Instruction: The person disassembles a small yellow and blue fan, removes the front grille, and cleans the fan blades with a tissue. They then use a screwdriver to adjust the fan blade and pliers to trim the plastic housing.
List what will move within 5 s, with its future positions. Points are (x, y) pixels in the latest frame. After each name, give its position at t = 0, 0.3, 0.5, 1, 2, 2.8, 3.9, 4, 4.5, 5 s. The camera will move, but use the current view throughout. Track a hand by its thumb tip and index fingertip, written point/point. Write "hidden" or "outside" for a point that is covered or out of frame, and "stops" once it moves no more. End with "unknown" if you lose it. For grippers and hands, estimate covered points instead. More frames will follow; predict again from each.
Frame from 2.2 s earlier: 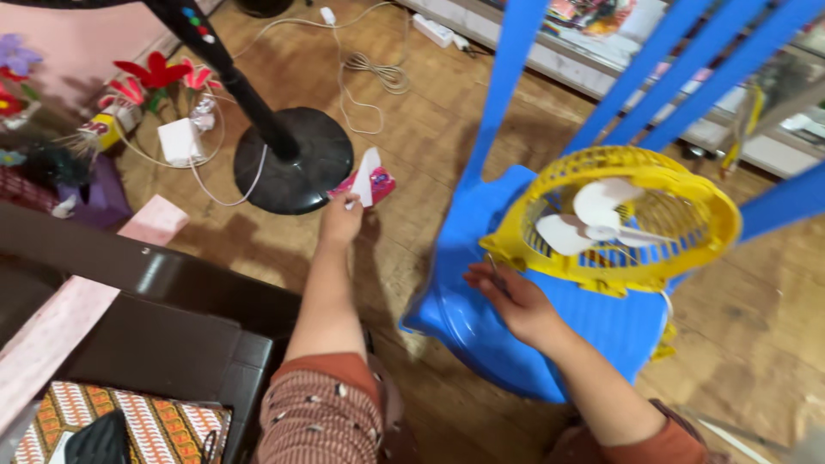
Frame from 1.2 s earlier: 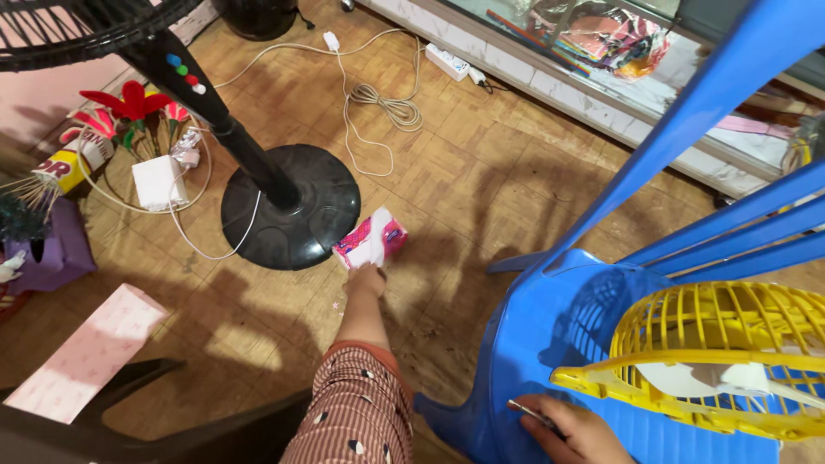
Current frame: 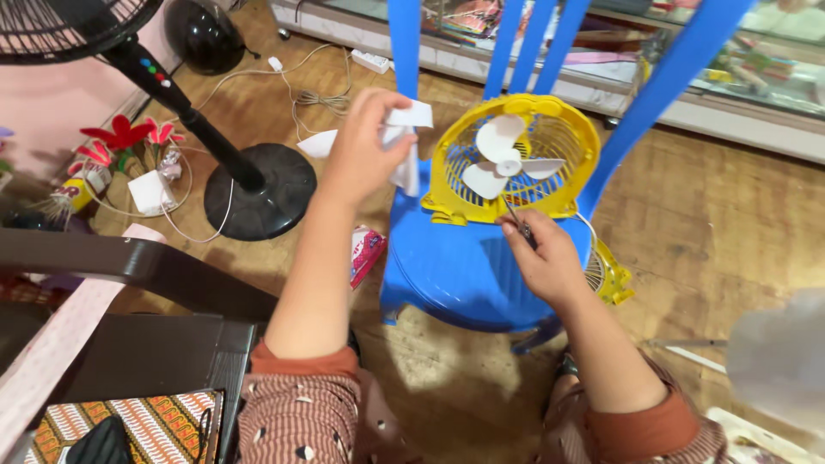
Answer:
white tissue: (405, 139) (491, 261) (492, 291) (495, 265) (438, 190) (482, 190) (482, 246) (481, 244) (489, 236) (498, 223)
flat white tissue sheet: hidden hidden hidden hidden (490, 257) (522, 231) stops
small metal screwdriver: (520, 223) (539, 244) (535, 245) (535, 210) hidden (519, 220) hidden hidden hidden hidden
left hand: (408, 142)/(400, 111) (492, 238)/(496, 221) (507, 248)/(507, 235) (490, 208)/(486, 204) (411, 154)/(421, 153) (471, 185)/(488, 174) (500, 214)/(503, 204) (499, 208)/(500, 201) (491, 181)/(470, 144) (458, 173)/(460, 153)
right hand: (506, 230)/(504, 221) (508, 261)/(528, 215) (504, 259)/(504, 228) (511, 224)/(509, 213) (484, 304)/(491, 286) (508, 230)/(519, 169) (504, 216)/(503, 182) (504, 215)/(503, 187) (510, 207)/(501, 202) (520, 194)/(511, 188)

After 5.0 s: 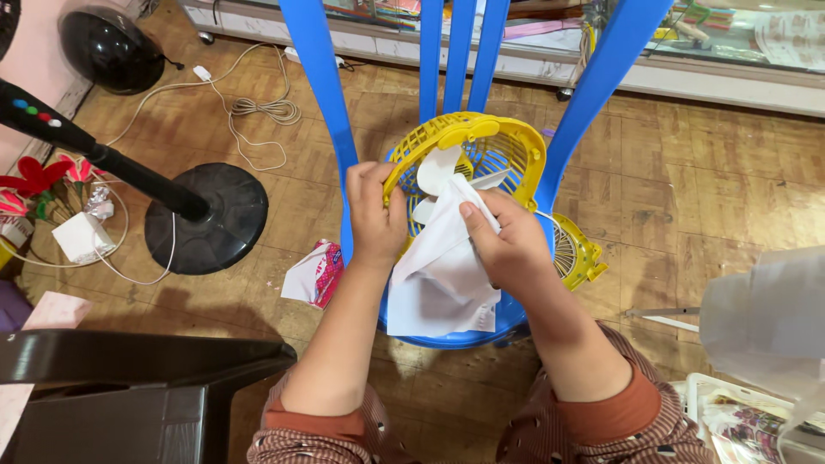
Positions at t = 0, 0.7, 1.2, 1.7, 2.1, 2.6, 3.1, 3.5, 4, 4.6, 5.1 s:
small yellow fan with white blades: (464, 168) (457, 159) (463, 164) (465, 166) (468, 173) (447, 172) (441, 171) (413, 170) (409, 156) (471, 179) (433, 158)
white tissue: (445, 242) (454, 233) (462, 244) (478, 251) (486, 261) (493, 253) (472, 250) (453, 250) (459, 317) (481, 239) (478, 237)
left hand: (398, 187)/(395, 166) (396, 200)/(401, 181) (409, 212)/(416, 194) (415, 213)/(423, 200) (423, 219)/(421, 207) (397, 195)/(412, 154) (397, 163)/(389, 142) (325, 153)/(330, 140) (340, 157)/(337, 139) (410, 188)/(417, 168) (385, 186)/(395, 165)
right hand: (464, 208)/(455, 201) (474, 200)/(462, 195) (479, 206)/(465, 206) (491, 210)/(478, 210) (487, 221)/(468, 224) (497, 212)/(479, 205) (476, 208)/(453, 197) (454, 214)/(439, 203) (438, 289)/(442, 287) (483, 199)/(462, 195) (474, 199)/(459, 205)

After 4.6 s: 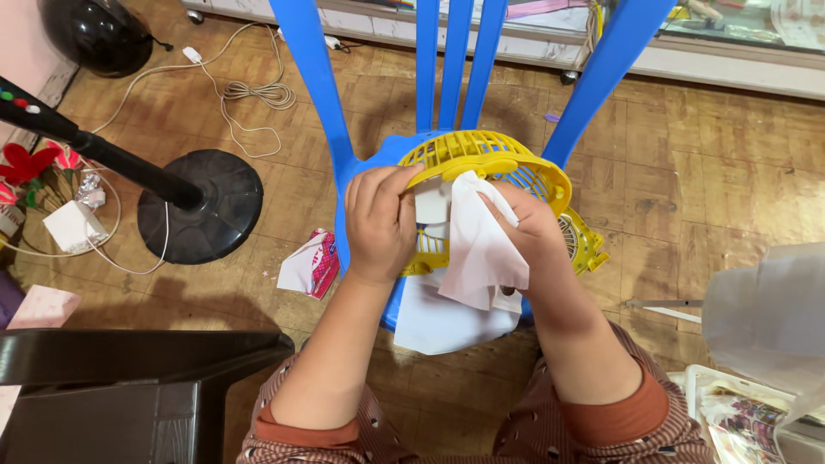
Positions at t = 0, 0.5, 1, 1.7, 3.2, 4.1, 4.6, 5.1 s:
small yellow fan with white blades: (470, 180) (431, 159) (435, 162) (436, 160) (429, 169) stops
white tissue: (481, 242) (477, 240) (475, 238) (491, 238) (472, 252) (418, 262) (352, 230) (272, 226)
small metal screwdriver: hidden hidden hidden hidden hidden (442, 257) (452, 256) (476, 252)
left hand: (408, 189)/(415, 169) (381, 187)/(391, 167) (385, 187)/(393, 168) (392, 197)/(403, 184) (375, 159)/(369, 136) (390, 222)/(386, 236) (286, 206)/(305, 197) (250, 224)/(244, 220)
right hand: (483, 201)/(461, 197) (474, 200)/(458, 207) (472, 198)/(457, 204) (479, 207)/(454, 204) (465, 217)/(468, 202) (426, 271)/(420, 240) (442, 269)/(441, 261) (473, 264)/(483, 261)

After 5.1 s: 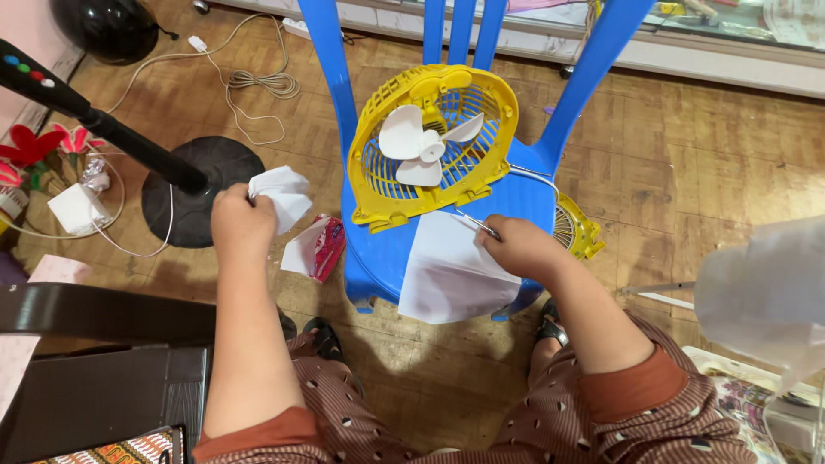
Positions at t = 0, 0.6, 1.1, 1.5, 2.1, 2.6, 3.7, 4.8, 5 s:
small yellow fan with white blades: (432, 144) (432, 144) (432, 144) (432, 144) (432, 144) (431, 141) (431, 135) (475, 139) (475, 139)
white tissue: (281, 197) (416, 274) (432, 254) (429, 208) (521, 163) (512, 156) (444, 182) stops
small metal screwdriver: (478, 224) (449, 220) (454, 223) (459, 225) (489, 210) stops
left hand: (259, 193)/(254, 190) (408, 256)/(398, 254) (418, 236)/(411, 230) (430, 225)/(434, 215) (376, 173)/(359, 150) (363, 150)/(368, 127) (361, 147)/(361, 123) (510, 222)/(523, 192) (613, 248)/(645, 220)
right hand: (476, 234)/(485, 233) (456, 232)/(452, 224) (470, 243)/(461, 228) (478, 233)/(467, 220) (535, 161)/(540, 150) (517, 132)/(519, 119) (455, 203)/(447, 196) (697, 196)/(713, 176) outside

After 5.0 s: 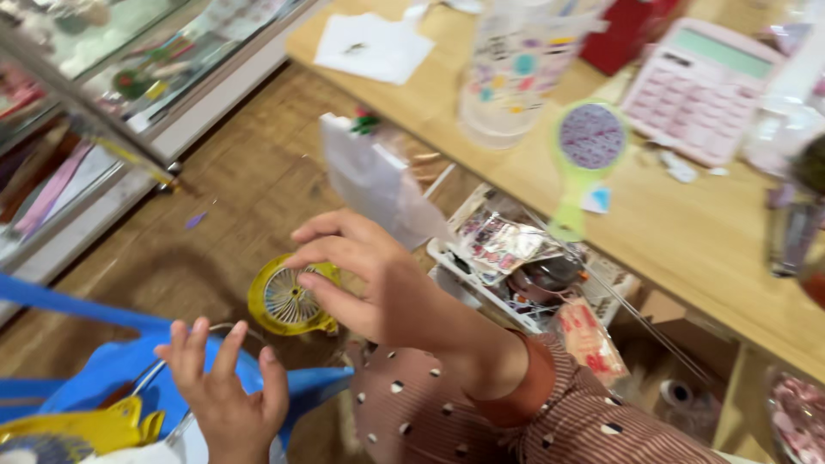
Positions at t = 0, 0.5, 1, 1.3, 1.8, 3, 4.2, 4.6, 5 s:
small yellow fan with white blades: (71, 438) (71, 438) (71, 438) (71, 438) (71, 438) (71, 438) (71, 438) outside outside
blue-handled pliers: hidden (528, 13) (528, 13) (528, 13) (528, 13) (265, 41) (108, 422) outside outside
light green hand mirror: (588, 152) (588, 152) (553, 159) (608, 261) (608, 261) (608, 261) hidden hidden hidden
left hand: (266, 351)/(241, 330) (416, 243)/(417, 196) (432, 251)/(434, 200) (446, 231)/(449, 176) (471, 198)/(482, 124) (183, 137)/(208, 78) outside outside outside
right hand: (308, 284)/(297, 264) (451, 181)/(451, 165) (529, 176)/(534, 128) (531, 144)/(542, 126) (508, 22)/(500, 8) outside (155, 443)/(112, 401) outside outside/(142, 457)

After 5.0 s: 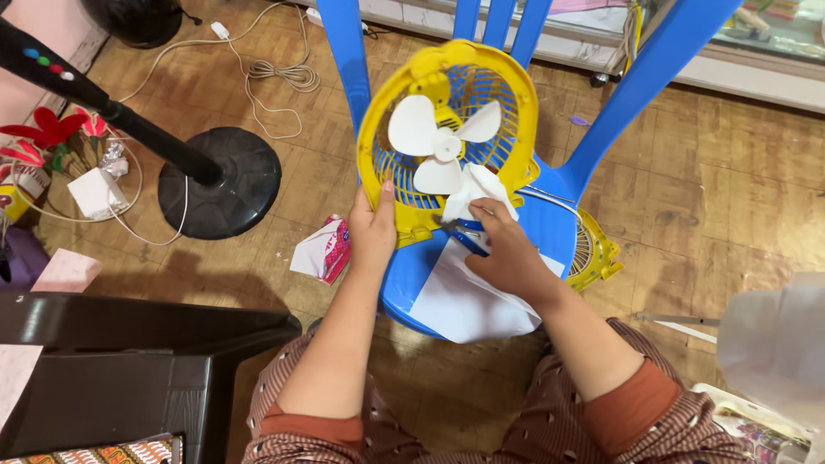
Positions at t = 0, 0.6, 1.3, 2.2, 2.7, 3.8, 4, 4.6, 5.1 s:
small yellow fan with white blades: (447, 139) (435, 126) (422, 120) (444, 152) (452, 157) (451, 154) (451, 152) (443, 145) (450, 150)
white tissue: (477, 193) (475, 182) (513, 226) (541, 214) stops
blue-handled pliers: (465, 233) (486, 212) (505, 212) (453, 225) (449, 225) (450, 228) stops
left hand: (388, 184)/(389, 179) (371, 183)/(373, 173) (361, 178)/(363, 172) (377, 176)/(375, 171) (378, 177)/(376, 168) (378, 176)/(377, 169) (379, 177)/(376, 168) (374, 178)/(372, 168) (375, 184)/(374, 178)
right hand: (471, 259)/(468, 207) (495, 245)/(485, 199) (520, 238)/(513, 197) (470, 241)/(452, 208) (476, 231)/(453, 205) (466, 245)/(454, 208) (467, 245)/(455, 209) (462, 255)/(459, 213) (466, 253)/(455, 213)

